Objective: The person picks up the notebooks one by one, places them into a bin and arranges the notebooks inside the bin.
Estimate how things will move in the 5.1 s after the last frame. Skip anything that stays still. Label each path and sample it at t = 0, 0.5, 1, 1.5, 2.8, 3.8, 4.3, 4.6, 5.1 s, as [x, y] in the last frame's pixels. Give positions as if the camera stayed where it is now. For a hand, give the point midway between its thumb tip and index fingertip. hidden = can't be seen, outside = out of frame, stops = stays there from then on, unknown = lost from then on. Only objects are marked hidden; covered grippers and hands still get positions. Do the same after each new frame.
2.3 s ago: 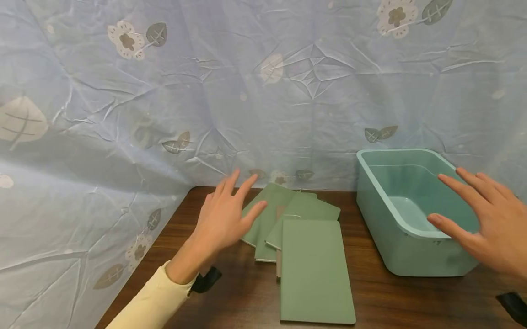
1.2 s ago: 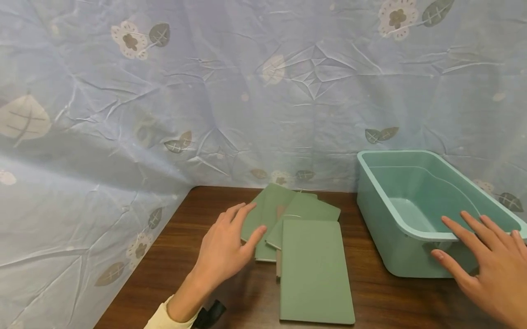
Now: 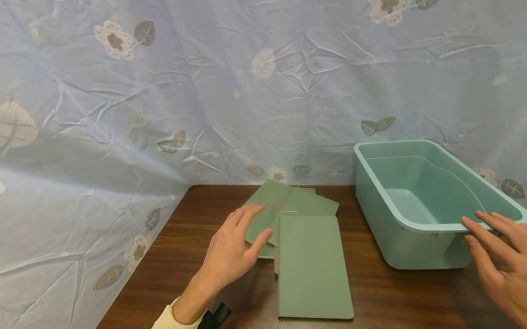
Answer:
left hand: [259, 217] [262, 214] [267, 222] [259, 226] [271, 262] [275, 262] [278, 257] [277, 255] [279, 250]

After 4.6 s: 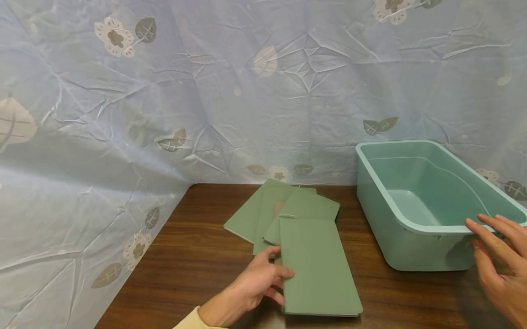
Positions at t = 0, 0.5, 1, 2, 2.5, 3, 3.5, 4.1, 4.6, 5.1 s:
green notebook: [317, 262] [317, 262] [319, 253] [318, 194] [322, 175] [322, 166] [324, 162] [336, 159] [346, 154] [364, 153]
left hand: [278, 255] [280, 250] [282, 245] [278, 188] [282, 170] [283, 162] [283, 158] [294, 154] [304, 150] [323, 147]

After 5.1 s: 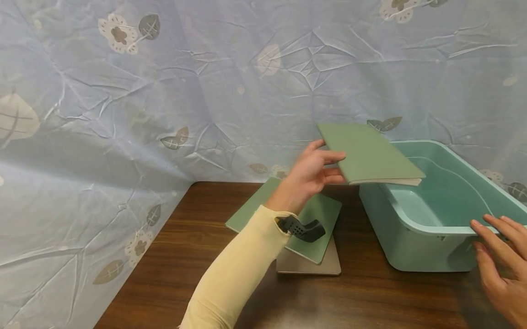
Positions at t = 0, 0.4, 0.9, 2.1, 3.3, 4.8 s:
green notebook: [368, 153] [388, 151] [400, 148] [416, 148] [414, 212] [414, 212]
left hand: [326, 147] [346, 145] [363, 144] [379, 145] [360, 131] [346, 172]

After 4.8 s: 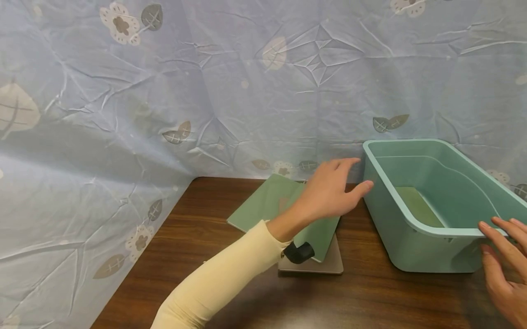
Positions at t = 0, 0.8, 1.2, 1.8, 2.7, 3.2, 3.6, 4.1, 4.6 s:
left hand: [353, 169] [314, 181] [295, 183] [277, 184] [272, 194] [275, 204] [275, 207] [276, 209] [276, 219]

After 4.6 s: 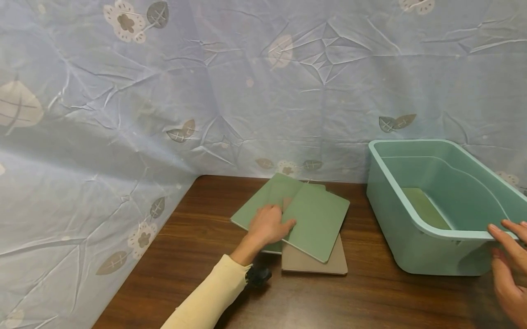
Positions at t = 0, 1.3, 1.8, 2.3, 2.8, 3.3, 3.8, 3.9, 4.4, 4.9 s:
green notebook: [311, 222] [312, 222] [312, 223] [315, 225] [316, 226] [321, 220] [331, 197] [333, 191] [341, 168] [355, 152]
left hand: [280, 218] [276, 207] [278, 214] [282, 218] [282, 216] [289, 210] [294, 194] [296, 190] [302, 170] [313, 155]

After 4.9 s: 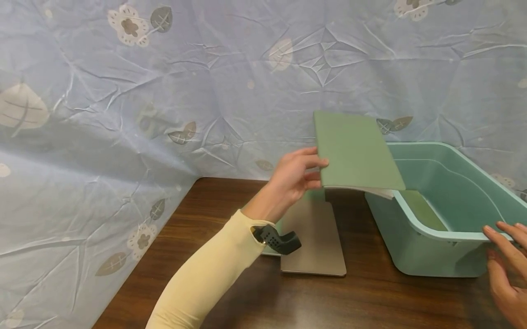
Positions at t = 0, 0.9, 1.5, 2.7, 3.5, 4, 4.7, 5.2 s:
green notebook: [354, 150] [366, 145] [380, 143] [409, 151] [419, 152] [430, 154] [406, 190] [422, 212]
left hand: [313, 155] [325, 149] [342, 148] [368, 152] [381, 155] [390, 156] [369, 141] [369, 143]

